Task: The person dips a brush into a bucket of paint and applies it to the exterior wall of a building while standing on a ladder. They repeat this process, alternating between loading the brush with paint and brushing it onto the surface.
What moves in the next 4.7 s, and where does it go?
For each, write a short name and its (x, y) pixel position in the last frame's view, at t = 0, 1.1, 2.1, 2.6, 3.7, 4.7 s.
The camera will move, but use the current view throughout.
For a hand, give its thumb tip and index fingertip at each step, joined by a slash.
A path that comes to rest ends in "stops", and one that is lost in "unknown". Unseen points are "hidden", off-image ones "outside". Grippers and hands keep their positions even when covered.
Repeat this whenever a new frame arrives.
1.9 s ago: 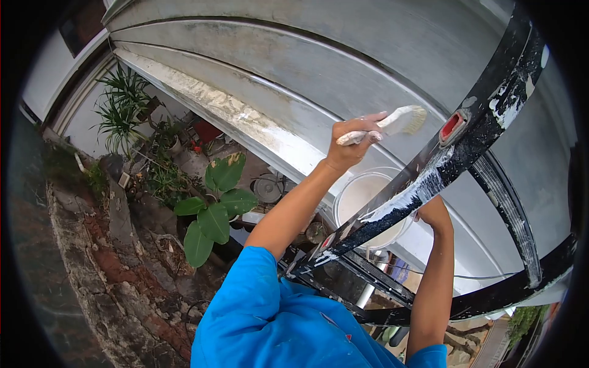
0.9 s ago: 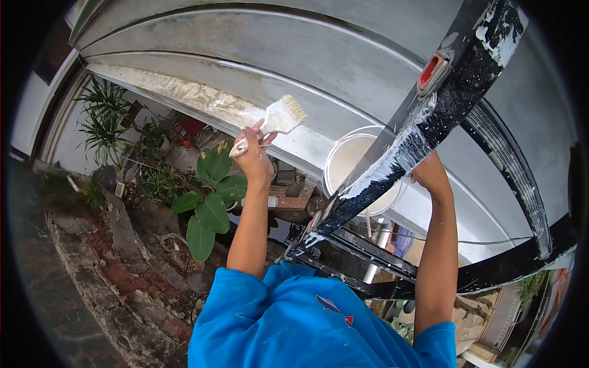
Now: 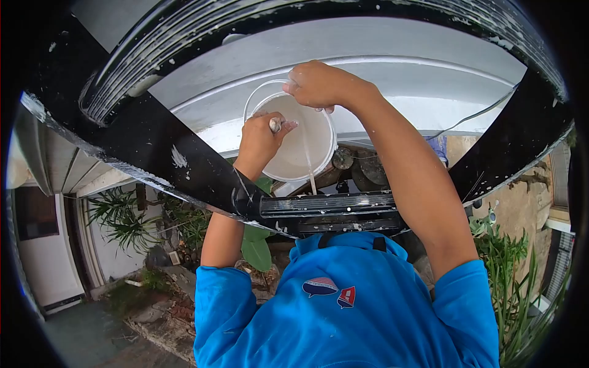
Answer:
white paintbrush: (277, 126) (262, 122) (269, 114) (275, 124) (174, 76) (104, 112)
white paint bucket: (294, 138) (292, 136) (289, 130) (285, 129) (291, 138) (279, 139)
left hand: (295, 125)/(282, 123) (273, 121)/(265, 118) (276, 110)/(269, 111) (261, 116)/(261, 119) (159, 71)/(169, 78) (93, 109)/(101, 110)
right hand: (287, 88)/(310, 96) (288, 85)/(308, 93) (281, 79)/(304, 87) (282, 79)/(303, 85) (282, 81)/(301, 89) (282, 86)/(301, 94)

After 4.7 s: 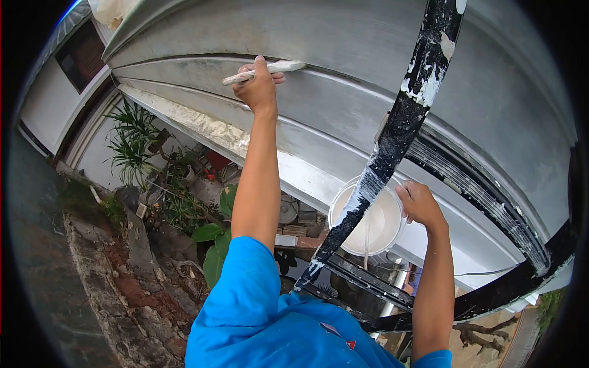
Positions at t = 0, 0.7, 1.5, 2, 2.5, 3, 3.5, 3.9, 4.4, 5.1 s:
white paintbrush: (267, 70) (280, 69) (386, 104) (479, 166) (375, 99) (414, 122) (269, 67) (242, 68) (323, 91) (279, 73)
white paint bucket: (367, 218) (369, 218) (380, 224) (378, 226) (375, 226) (368, 220) (363, 222) stops
left hand: (263, 57)/(265, 65) (276, 54)/(278, 65) (383, 107)/(377, 108) (481, 172)/(477, 165) (374, 102)/(364, 98) (415, 138)/(415, 133) (266, 53)/(270, 64) (239, 54)/(245, 63) (327, 79)/(334, 90) (275, 59)/(284, 69)
right hand: (398, 188)/(402, 201) (397, 190)/(397, 200) (407, 196)/(408, 196) (405, 200)/(411, 194) (402, 197)/(404, 197) (399, 195)/(402, 206) stops

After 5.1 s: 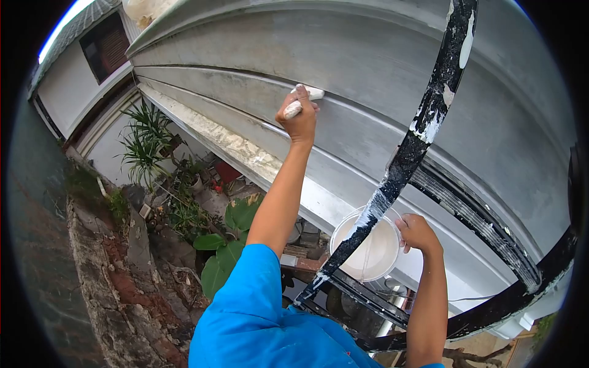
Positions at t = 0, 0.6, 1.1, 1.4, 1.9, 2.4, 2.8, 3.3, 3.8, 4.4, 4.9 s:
white paintbrush: (304, 98) (276, 94) (398, 129) (296, 97) (307, 74) outside (341, 2) (250, 1) (315, 158) (371, 239) (372, 232)
white paint bucket: (365, 245) (364, 245) (366, 245) (365, 246) (366, 246) (368, 246) (369, 247) (370, 245) (370, 246) (380, 244) (384, 240)
left hand: (301, 86)/(308, 95) (274, 84)/(277, 89) (402, 160)/(401, 149) (302, 105)/(300, 99) (310, 78)/(301, 69) outside (344, 0)/outside outside (322, 156)/(319, 148) (369, 247)/(375, 240) (368, 241)/(371, 234)
right hand: (398, 221)/(401, 231) (398, 223)/(400, 233) (399, 223)/(402, 233) (397, 223)/(401, 233) (400, 224)/(402, 234) (399, 224)/(402, 235) (399, 224)/(402, 234) (400, 225)/(403, 234) (403, 221)/(403, 232) (403, 215)/(406, 227) (404, 208)/(405, 217)

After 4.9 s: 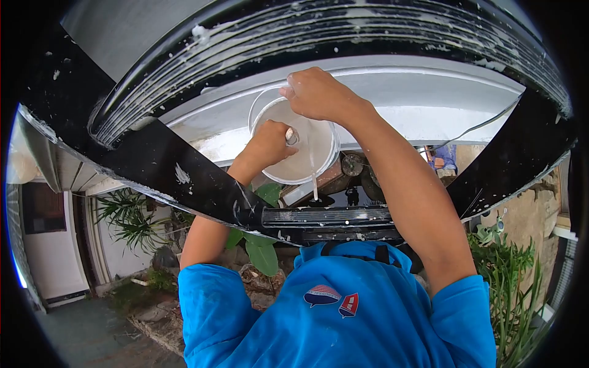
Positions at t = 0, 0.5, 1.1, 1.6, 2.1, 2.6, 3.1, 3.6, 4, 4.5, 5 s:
white paintbrush: (292, 137) (298, 131) (291, 132) (267, 141) (272, 128) (137, 185) (131, 34) hidden (55, 95) hidden (33, 102)
left hand: (295, 149)/(292, 139) (303, 142)/(300, 133) (298, 143)/(296, 134) (269, 135)/(266, 133) (270, 124)/(270, 122) (137, 179)/(132, 174) (110, 90)/(112, 75) unknown
right hand: (285, 92)/(301, 97) (286, 94)/(300, 97) (286, 94)/(300, 96) (285, 92)/(300, 94) (285, 93)/(299, 95) (289, 95)/(295, 83) (295, 98)/(289, 84) (285, 96)/(283, 82) (297, 92)/(292, 86) (297, 98)/(297, 87) (291, 101)/(298, 83)

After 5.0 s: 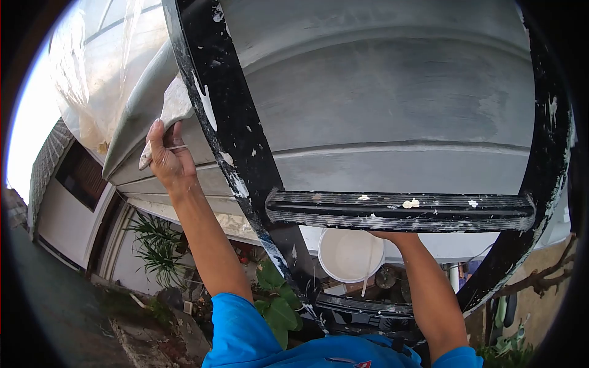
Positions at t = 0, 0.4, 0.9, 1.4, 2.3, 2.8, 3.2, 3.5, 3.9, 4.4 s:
white paintbrush: (168, 117) (264, 63) (168, 137) (277, 83) (256, 65) (170, 143) (262, 65) (150, 149) (191, 132) (277, 61)
left hand: (162, 123)/(163, 119) (225, 93)/(227, 87) (163, 144)/(157, 145) (241, 104)/(244, 95) (217, 101)/(223, 91) (156, 159)/(155, 152) (217, 103)/(213, 94) (146, 153)/(144, 154) (178, 144)/(180, 134) (253, 73)/(247, 59)

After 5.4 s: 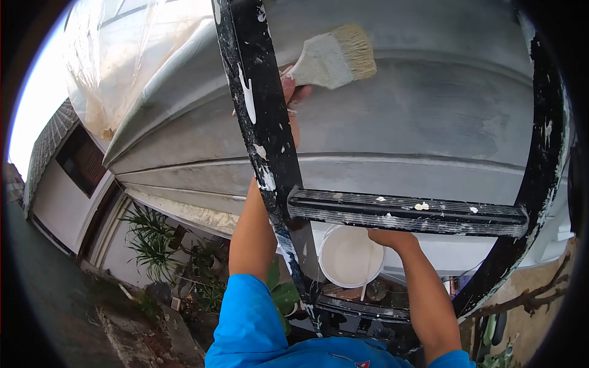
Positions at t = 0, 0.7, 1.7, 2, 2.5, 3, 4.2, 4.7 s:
white paintbrush: (308, 69) (292, 91) (242, 132) (175, 144) (205, 139) (215, 128) (158, 104) (149, 139)
left hand: (290, 76)/(284, 67) (248, 127)/(239, 118) (251, 142)/(240, 138) (176, 146)/(174, 146) (216, 148)/(205, 145) (218, 136)/(211, 131) (148, 107)/(152, 101) (147, 137)/(148, 138)
right hand: (370, 224)/(370, 218) (368, 224)/(370, 218) (366, 222)/(376, 229) stops

